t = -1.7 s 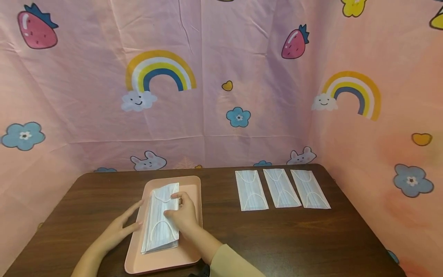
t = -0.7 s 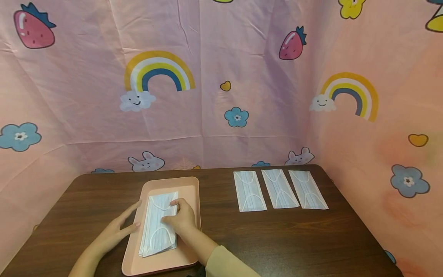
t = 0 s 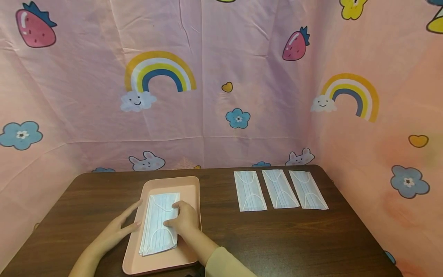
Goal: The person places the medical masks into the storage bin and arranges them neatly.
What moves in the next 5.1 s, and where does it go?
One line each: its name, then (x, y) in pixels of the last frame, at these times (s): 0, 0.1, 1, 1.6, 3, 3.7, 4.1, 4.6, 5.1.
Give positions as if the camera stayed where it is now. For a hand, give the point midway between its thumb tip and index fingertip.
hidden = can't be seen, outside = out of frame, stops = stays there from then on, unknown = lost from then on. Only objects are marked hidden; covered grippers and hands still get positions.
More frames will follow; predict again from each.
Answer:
right hand: (162, 215) (162, 215) (159, 214) (163, 212) (224, 189) (247, 182) (251, 182) (250, 184) (248, 187)

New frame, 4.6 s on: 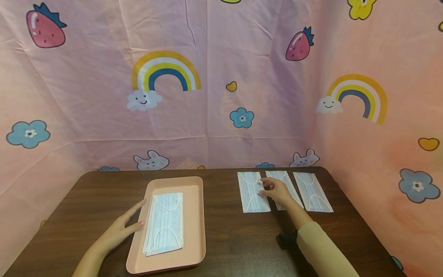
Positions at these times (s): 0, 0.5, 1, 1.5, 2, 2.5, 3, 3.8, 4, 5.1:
light blue medical mask: (253, 192) (253, 192) (253, 192) (251, 192) (251, 194) (251, 194) (246, 193) (226, 193) (218, 193) (176, 211)
right hand: (254, 185) (252, 188) (251, 189) (250, 186) (249, 187) (248, 187) (243, 187) (224, 187) (217, 187) (174, 203)

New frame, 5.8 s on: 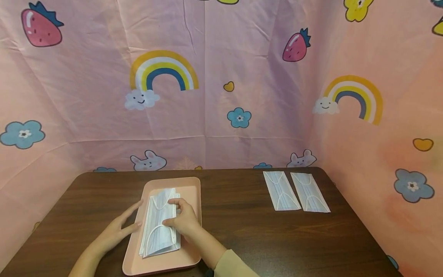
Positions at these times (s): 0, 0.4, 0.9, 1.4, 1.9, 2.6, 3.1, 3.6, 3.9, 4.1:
right hand: (158, 213) (161, 214) (163, 215) (162, 218) (161, 217) (166, 213) (185, 208) (213, 201) (232, 197) (245, 194)

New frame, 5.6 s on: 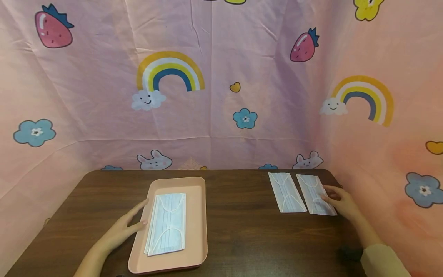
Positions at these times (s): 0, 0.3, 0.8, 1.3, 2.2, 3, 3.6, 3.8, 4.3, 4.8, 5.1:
light blue medical mask: (316, 195) (316, 195) (316, 195) (317, 194) (319, 193) (320, 187) (320, 183) (317, 182) (298, 184) (276, 185) (264, 186)
right hand: (315, 191) (315, 192) (314, 194) (313, 195) (315, 191) (317, 185) (318, 182) (315, 180) (297, 183) (276, 185) (263, 187)

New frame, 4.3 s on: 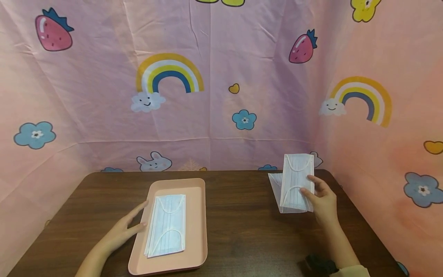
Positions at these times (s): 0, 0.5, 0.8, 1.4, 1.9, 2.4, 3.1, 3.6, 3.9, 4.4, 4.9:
light blue medical mask: (298, 182) (276, 184) (264, 186) (233, 191) (201, 202) (180, 213) (168, 217) (167, 220) stops
right hand: (296, 182) (276, 185) (263, 187) (232, 192) (200, 203) (178, 211) (165, 211) (164, 216) (165, 218) stops

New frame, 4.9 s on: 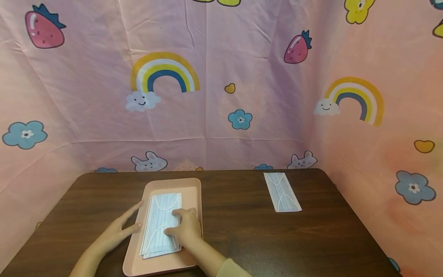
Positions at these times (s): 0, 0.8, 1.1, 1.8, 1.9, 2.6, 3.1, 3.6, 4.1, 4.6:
right hand: (162, 221) (180, 212) (199, 203) (239, 193) (245, 192) (268, 187) (277, 188) (281, 189) stops

